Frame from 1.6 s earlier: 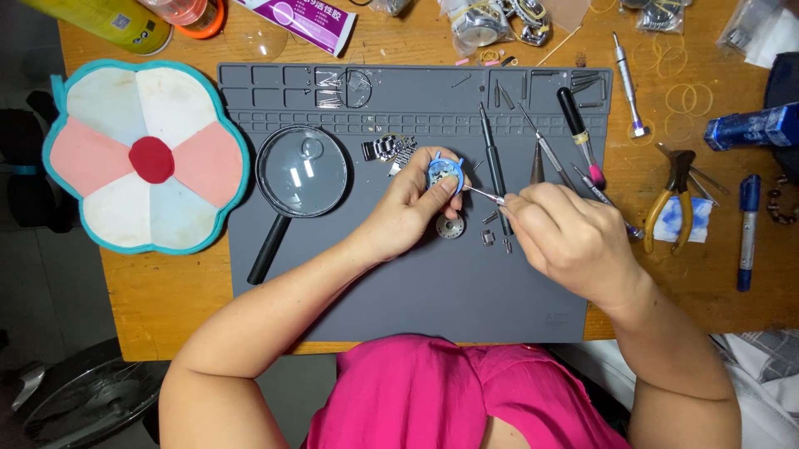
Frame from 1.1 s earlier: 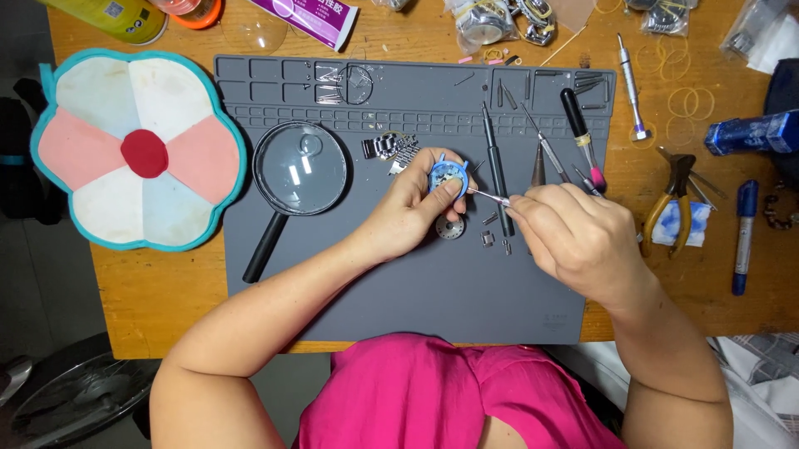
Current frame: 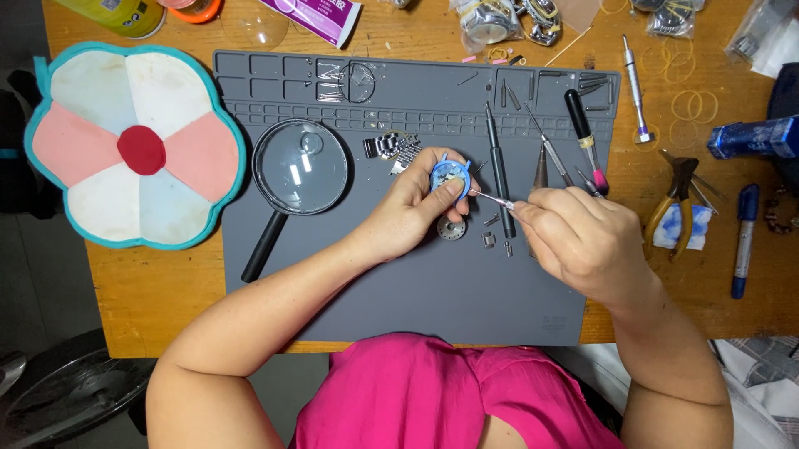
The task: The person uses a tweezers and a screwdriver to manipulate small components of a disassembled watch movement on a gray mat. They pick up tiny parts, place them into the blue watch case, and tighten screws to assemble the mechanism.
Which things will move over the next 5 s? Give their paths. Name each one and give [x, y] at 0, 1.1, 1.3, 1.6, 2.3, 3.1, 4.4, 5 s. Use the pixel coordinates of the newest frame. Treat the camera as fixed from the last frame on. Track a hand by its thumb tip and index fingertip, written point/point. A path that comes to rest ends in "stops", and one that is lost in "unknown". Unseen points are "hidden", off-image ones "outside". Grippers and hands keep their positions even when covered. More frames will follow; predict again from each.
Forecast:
left hand: [462, 181]/[470, 168] [463, 183]/[471, 170] [463, 183]/[472, 170] [464, 187]/[473, 174] [464, 180]/[473, 167] [464, 184]/[473, 168] [468, 196]/[464, 172] [470, 197]/[465, 172]

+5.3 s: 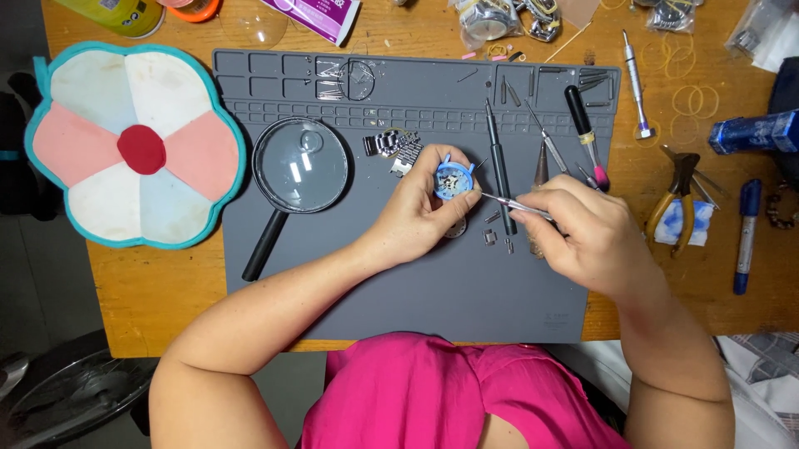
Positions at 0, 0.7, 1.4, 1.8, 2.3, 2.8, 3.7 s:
blue watch case: [453, 181] [453, 181] [454, 181] [453, 180] [453, 180] [454, 182] [456, 156]
thin silver screwdriver: [521, 207] [523, 211] [524, 210] [523, 209] [523, 209] [523, 210] [674, 117]
left hand: [471, 193]/[466, 169] [469, 192]/[464, 169] [470, 193]/[465, 169] [470, 195]/[467, 171] [468, 192]/[463, 169] [471, 195]/[467, 168] [461, 178]/[469, 129]
right hand: [517, 205]/[516, 204] [512, 220]/[522, 200] [519, 208]/[517, 207] [515, 208]/[513, 211] [514, 209]/[515, 209] [517, 210]/[518, 203] [665, 115]/[677, 120]

